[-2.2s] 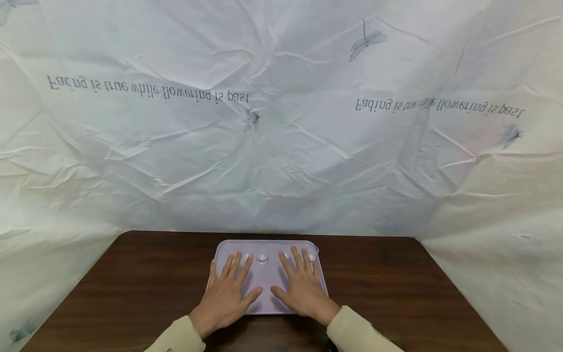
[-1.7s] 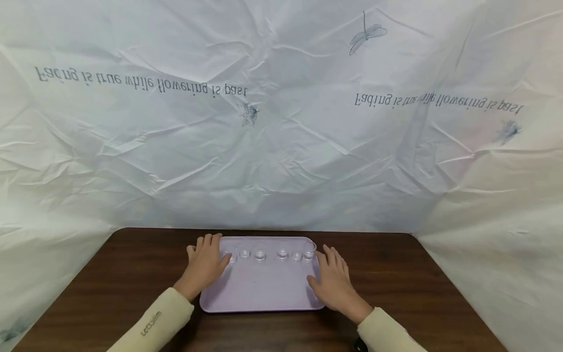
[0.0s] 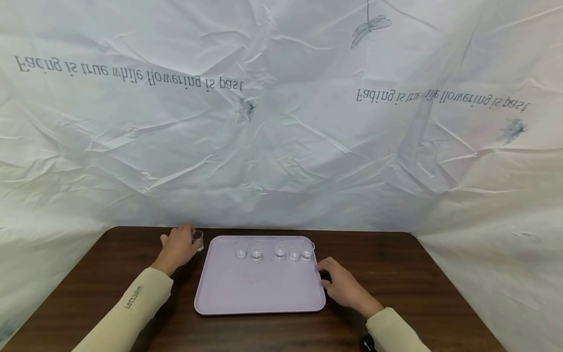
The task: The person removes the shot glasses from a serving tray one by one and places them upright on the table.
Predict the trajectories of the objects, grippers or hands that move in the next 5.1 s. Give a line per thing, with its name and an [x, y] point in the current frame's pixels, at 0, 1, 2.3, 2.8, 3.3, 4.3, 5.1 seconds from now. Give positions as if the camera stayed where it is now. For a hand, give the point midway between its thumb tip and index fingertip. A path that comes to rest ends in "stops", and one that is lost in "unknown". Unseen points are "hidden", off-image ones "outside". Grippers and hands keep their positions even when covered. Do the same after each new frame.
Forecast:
clear shot glass: [241, 251] [241, 251] [202, 245] [187, 255] [192, 252] stops
left hand: [196, 237] [243, 244] [202, 246] [187, 253] [191, 251] [250, 247] [257, 249]

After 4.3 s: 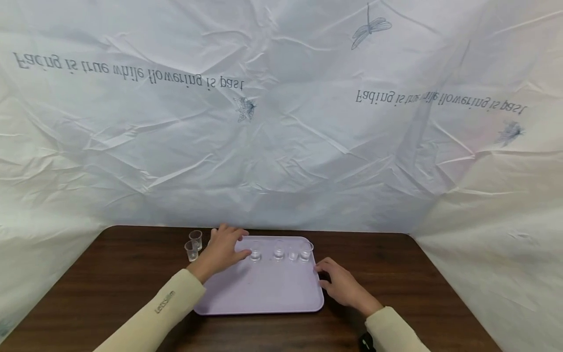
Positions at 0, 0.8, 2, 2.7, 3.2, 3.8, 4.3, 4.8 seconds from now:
clear shot glass: [255, 252] [254, 252] [191, 258] [185, 263] stops
left hand: [249, 246] [256, 248] [192, 258] [184, 261] [188, 259] [220, 249] [245, 250] [267, 247]

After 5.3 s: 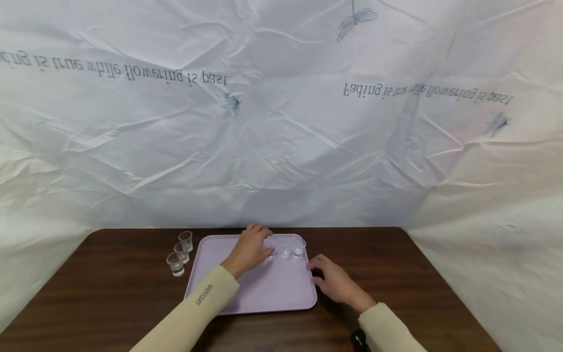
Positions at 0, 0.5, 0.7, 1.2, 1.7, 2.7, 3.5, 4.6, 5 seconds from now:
clear shot glass: [272, 249] [272, 250] [271, 248] [248, 247] [211, 252] [171, 279] stops
left hand: [274, 244] [275, 246] [274, 248] [250, 244] [211, 251] [167, 279] [179, 262] [272, 254] [288, 247]

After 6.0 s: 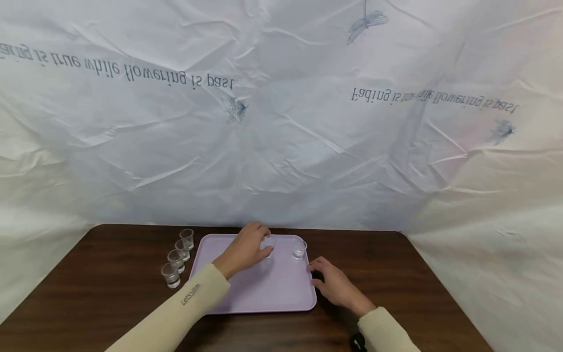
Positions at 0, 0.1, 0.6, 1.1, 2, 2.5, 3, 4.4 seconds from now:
clear shot glass: [267, 246] [259, 245] [230, 252] [204, 284] [162, 317] stops
left hand: [272, 244] [265, 243] [233, 253] [204, 285] [162, 320] [167, 305] [199, 287] [285, 261]

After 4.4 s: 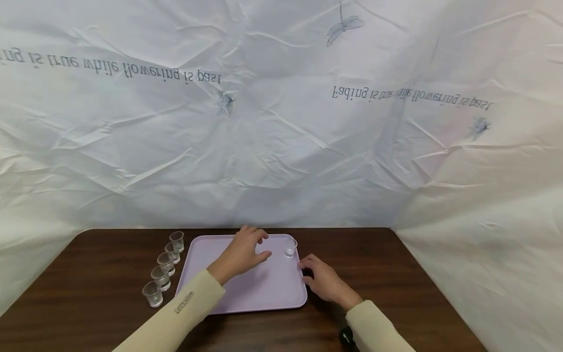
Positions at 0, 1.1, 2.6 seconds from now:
clear shot glass: [290, 248] [288, 250] [181, 276]
left hand: [270, 250] [291, 245] [184, 273]

